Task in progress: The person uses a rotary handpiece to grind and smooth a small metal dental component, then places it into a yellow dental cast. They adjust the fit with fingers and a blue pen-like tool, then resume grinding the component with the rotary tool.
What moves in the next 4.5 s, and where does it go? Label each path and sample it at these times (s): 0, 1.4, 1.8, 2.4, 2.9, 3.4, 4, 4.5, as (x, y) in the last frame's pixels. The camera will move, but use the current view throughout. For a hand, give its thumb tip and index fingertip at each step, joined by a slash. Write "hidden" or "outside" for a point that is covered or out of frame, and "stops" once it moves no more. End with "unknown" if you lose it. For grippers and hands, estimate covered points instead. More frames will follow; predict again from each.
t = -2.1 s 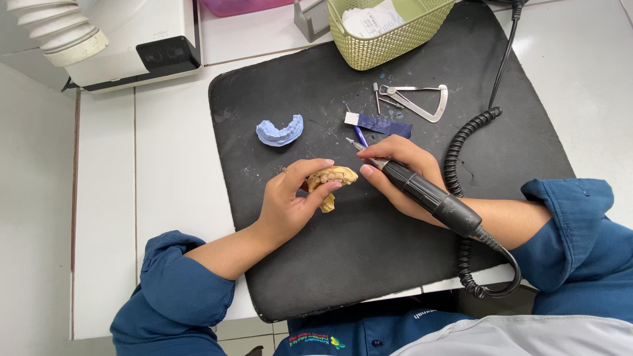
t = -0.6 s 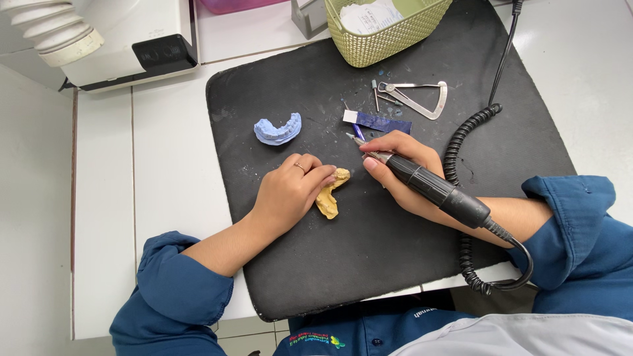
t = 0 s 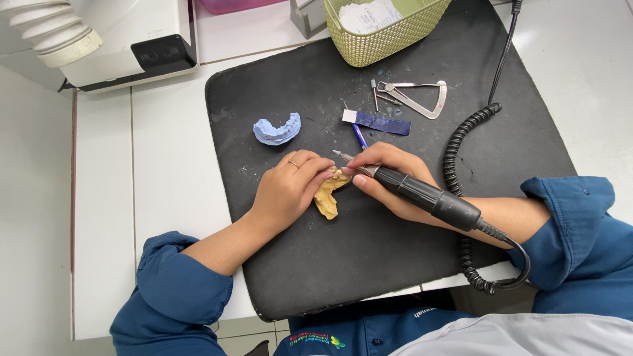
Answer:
black rotary handpiece: (417, 192) (436, 207) (437, 208) (440, 206) (439, 202) (442, 199) (446, 190) (447, 194)
yellow dental cast: (325, 192) (327, 173) stops
small beige dental bridge piece: (337, 175) (338, 173) (337, 174) (334, 171) (334, 165) (356, 139) (345, 145) (344, 142)
left hand: (330, 174)/(328, 164) (327, 179)/(343, 165) (326, 180)/(341, 166) (327, 180)/(333, 168) (318, 175)/(325, 166) (313, 151)/(315, 151) (342, 157)/(347, 137) (342, 162)/(343, 134)
right hand: (358, 180)/(352, 168) (386, 199)/(376, 180) (385, 200)/(375, 183) (387, 195)/(377, 180) (387, 189)/(378, 173) (387, 181)/(378, 167) (395, 163)/(385, 149) (395, 169)/(388, 153)

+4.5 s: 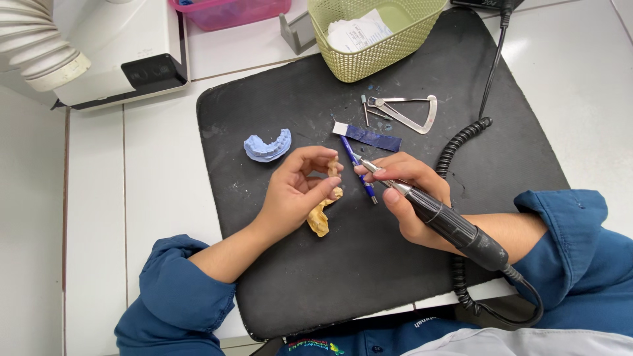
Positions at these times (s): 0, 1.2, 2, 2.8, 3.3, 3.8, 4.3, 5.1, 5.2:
black rotary handpiece: (442, 219) (446, 236) (451, 229) (449, 230) (449, 230) (447, 231) stops
small beige dental bridge piece: (333, 167) (335, 185) (336, 191) (337, 192) (336, 193) (334, 192) stops
left hand: (335, 182)/(334, 154) (337, 201)/(338, 179) (337, 209)/(334, 184) stops
right hand: (388, 192)/(380, 175) (387, 222)/(381, 207) (390, 223)/(382, 211) (388, 223)/(379, 211) stops

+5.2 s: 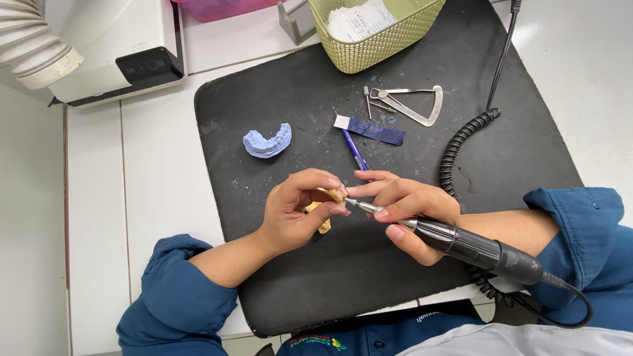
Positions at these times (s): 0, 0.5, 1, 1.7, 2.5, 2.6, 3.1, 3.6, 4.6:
black rotary handpiece: (456, 241) (456, 243) (456, 243) (455, 242) (452, 257) (451, 258) (449, 260) (446, 258) (447, 252)
left hand: (338, 211)/(337, 185) (339, 209)/(339, 185) (339, 211)/(340, 185) (335, 205)/(334, 182) (345, 214)/(331, 205) (345, 213)/(331, 206) (345, 215)/(330, 208) (348, 215)/(333, 205) (343, 209)/(346, 189)
right hand: (392, 230)/(383, 216) (390, 230)/(383, 217) (391, 228)/(384, 215) (398, 229)/(391, 214) (391, 241)/(384, 229) (389, 240)/(384, 231) (385, 240)/(382, 231) (385, 244)/(381, 233) (387, 236)/(381, 226)

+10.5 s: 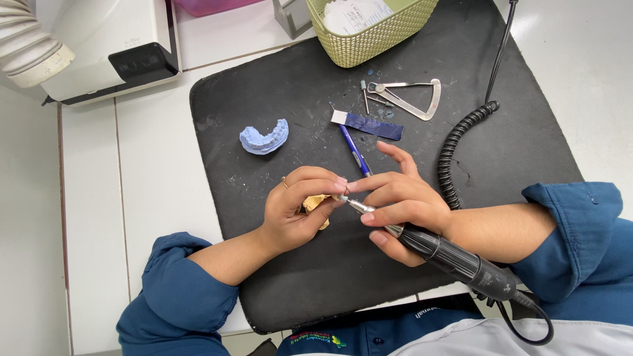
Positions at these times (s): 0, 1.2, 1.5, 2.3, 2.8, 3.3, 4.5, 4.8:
black rotary handpiece: (438, 252) (439, 253) (438, 252) (438, 248) (439, 248) (438, 247) (444, 227) (386, 242)
left hand: (342, 202)/(339, 189) (342, 199)/(338, 190) (342, 199)/(338, 190) (340, 199)/(335, 190) (338, 199)/(335, 191) (340, 199)/(335, 190) (308, 149)/(310, 141) (304, 145)/(299, 141)
right hand: (374, 230)/(371, 220) (374, 231)/(371, 221) (370, 229)/(369, 217) (375, 227)/(372, 217) (375, 229)/(372, 219) (373, 228)/(370, 218) (374, 170)/(372, 152) (367, 178)/(349, 166)

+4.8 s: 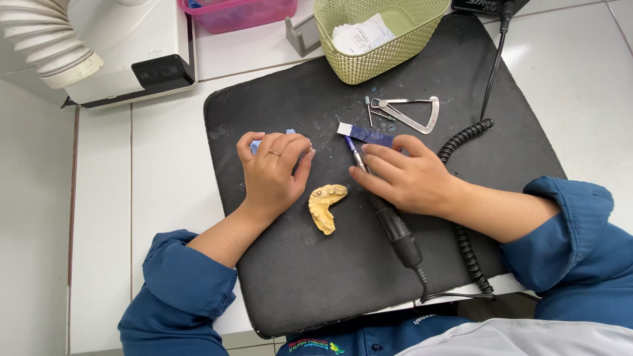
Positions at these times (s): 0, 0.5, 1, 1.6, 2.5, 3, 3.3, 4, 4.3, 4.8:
black rotary handpiece: (389, 218) (374, 213) stops
yellow dental cast: (320, 205) (320, 205) (324, 197) (329, 187) (337, 196) (343, 207) stops
blue and red articulating paper strip: (369, 135) (369, 135) (371, 130) (368, 135) (360, 162) (360, 194) (364, 197) (360, 188) (373, 208) (368, 202)
left hand: (311, 150)/(308, 146) (316, 151)/(316, 148) (330, 200)/(310, 189) (324, 202)/(317, 178) (339, 209)/(323, 187) (346, 220)/(327, 201) (346, 222)/(326, 203) (347, 222)/(323, 206) (348, 222)/(325, 205) (347, 221)/(324, 200)
right hand: (368, 179)/(352, 168) (379, 155)/(357, 139) (386, 140)/(376, 122) (382, 140)/(380, 133) (367, 171)/(361, 167) (361, 202)/(358, 195) (357, 210)/(359, 198) (366, 197)/(371, 191) (359, 208)/(365, 201) (360, 213)/(363, 201)

